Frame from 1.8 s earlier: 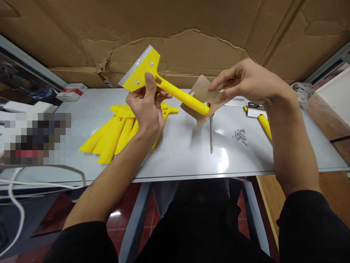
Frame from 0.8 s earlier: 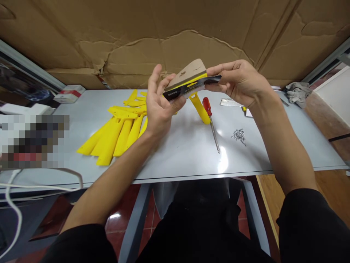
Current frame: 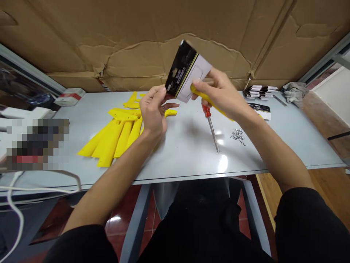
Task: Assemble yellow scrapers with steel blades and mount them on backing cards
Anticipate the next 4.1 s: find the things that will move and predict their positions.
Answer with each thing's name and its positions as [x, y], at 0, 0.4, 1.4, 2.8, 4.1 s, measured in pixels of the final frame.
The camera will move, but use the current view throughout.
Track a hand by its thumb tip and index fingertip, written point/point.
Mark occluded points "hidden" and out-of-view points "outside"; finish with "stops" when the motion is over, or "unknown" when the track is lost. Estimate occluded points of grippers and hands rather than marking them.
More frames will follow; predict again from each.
assembled yellow scraper with steel blade: [200, 92] [274, 106] [265, 111] [273, 117] [273, 117]
black and white folded backing card: [188, 71] [265, 96] [263, 102] [268, 102] [268, 102]
yellow plastic scraper handle: [104, 140] [104, 140] [104, 140] [104, 140] [99, 94]
left hand: [168, 86]/[165, 93] [182, 105]/[183, 103] [186, 111]/[187, 108] [177, 112]/[183, 110] [112, 99]/[97, 85]
right hand: [184, 75]/[189, 78] [269, 103]/[270, 89] [256, 116]/[263, 105] [232, 108]/[228, 104] [235, 96]/[231, 95]

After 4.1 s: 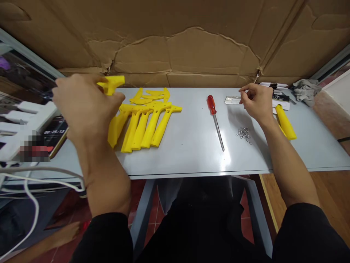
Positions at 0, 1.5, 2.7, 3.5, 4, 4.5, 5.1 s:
yellow plastic scraper handle: [108, 88] [200, 148] [202, 145] [197, 146] stops
steel scraper blade: hidden [234, 101] [213, 102] [216, 104] [211, 111] [210, 111] [202, 119]
left hand: [120, 94]/[105, 80] [204, 130]/[201, 119] [208, 124]/[200, 113] [209, 123]/[201, 114] stops
right hand: [242, 94]/[238, 93] [239, 107]/[237, 105] [218, 112]/[213, 101] [222, 115]/[216, 101] [223, 120]/[213, 107] [222, 119]/[210, 108] [218, 122]/[212, 121]

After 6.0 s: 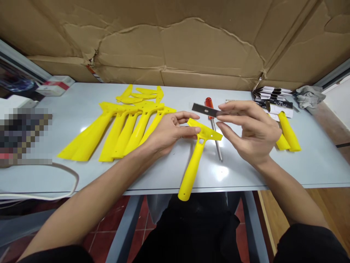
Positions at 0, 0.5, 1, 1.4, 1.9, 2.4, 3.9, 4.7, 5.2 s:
yellow plastic scraper handle: [194, 164] [188, 157] [179, 153] [176, 152] [179, 150] [176, 149] [178, 148] [178, 148] [173, 149]
steel scraper blade: [207, 111] [204, 120] [216, 118] [204, 123] [207, 121] [201, 119] [202, 121] stops
left hand: [207, 133]/[199, 120] [204, 128]/[194, 112] [204, 125]/[196, 113] [205, 127]/[197, 116] [213, 130]/[207, 127] [209, 127]/[201, 131] [209, 128]/[198, 137] [205, 127]/[198, 137] [205, 124]/[196, 135]
right hand: [221, 125]/[217, 123] [215, 122]/[213, 115] [217, 123]/[215, 118] [208, 130]/[207, 128] [207, 133]/[204, 127] [205, 137]/[201, 128] [199, 139]/[206, 133] [200, 140]/[204, 137] [211, 125]/[209, 123]

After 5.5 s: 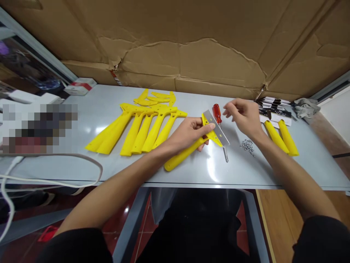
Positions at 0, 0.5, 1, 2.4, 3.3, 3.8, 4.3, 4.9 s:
yellow plastic scraper handle: [189, 150] [190, 154] [188, 154] [185, 151] [188, 149] [189, 149] [192, 140] [185, 129]
steel scraper blade: [216, 127] [219, 146] [217, 140] [208, 121] [219, 129] [218, 130] [216, 122] [220, 141]
yellow plastic clamp plate: hidden hidden hidden [215, 130] [212, 130] [212, 132] [211, 124] [215, 140]
left hand: [218, 127]/[211, 136] [212, 138]/[208, 143] [214, 135]/[209, 139] [207, 140]/[212, 138] [220, 138]/[208, 144] [221, 139]/[209, 146] [219, 133]/[207, 141] [204, 135]/[206, 141]

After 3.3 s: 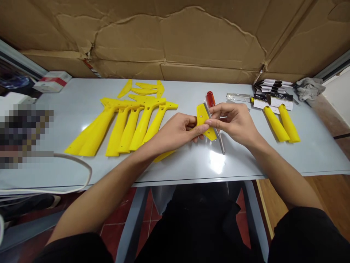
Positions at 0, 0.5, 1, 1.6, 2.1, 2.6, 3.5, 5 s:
yellow plastic scraper handle: [179, 145] [179, 145] [182, 135] [175, 122] [173, 123] [174, 125] [172, 125] [170, 125]
steel scraper blade: [212, 120] [211, 122] [208, 112] [215, 134] [217, 133] [219, 138] [221, 142] [215, 122]
yellow plastic clamp plate: [205, 122] [204, 124] [202, 115] [209, 133] [211, 133] [213, 137] [215, 141] [208, 124]
red-handled screwdriver: [214, 117] [214, 117] [214, 117] [214, 117] [214, 117] [214, 117] [214, 117] [233, 109]
left hand: [214, 131]/[201, 138] [215, 132]/[203, 140] [212, 125]/[200, 134] [197, 128]/[200, 135] [198, 131]/[204, 136] [203, 136]/[207, 138] [201, 137]/[211, 136] [195, 121]/[207, 123]
right hand: [204, 127]/[203, 116] [208, 122]/[199, 114] [232, 94]/[222, 104] [250, 128]/[248, 127] [247, 129]/[247, 129] [222, 121]/[217, 118] [214, 124]/[212, 123] [229, 107]/[230, 87]

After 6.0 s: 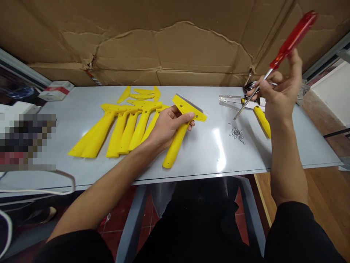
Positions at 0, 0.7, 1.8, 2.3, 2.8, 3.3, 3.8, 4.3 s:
yellow plastic scraper handle: [178, 137] [178, 144] [176, 145] [177, 144] [176, 144] [175, 146] stops
steel scraper blade: [190, 103] [201, 115] [198, 113] stops
yellow plastic clamp plate: [188, 110] [197, 119] [194, 117] stops
red-handled screwdriver: [271, 71] [245, 86] [246, 87] [242, 89] [237, 92] [240, 91] [261, 80] [256, 83]
small steel screw: [235, 119] [203, 127] [201, 126] [201, 126] [201, 127] stops
left hand: [200, 116]/[191, 113] [207, 127]/[200, 121] [207, 127]/[197, 119] [207, 126]/[198, 120] [206, 127]/[198, 118] [204, 133]/[199, 118] [203, 130]/[196, 117] [204, 133]/[198, 117]
right hand: [257, 84]/[287, 49] [243, 90]/[253, 62] [240, 88]/[258, 68] [237, 91]/[252, 74] [234, 91]/[245, 81] [236, 91]/[247, 79] [250, 84]/[285, 56] [245, 86]/[282, 57]

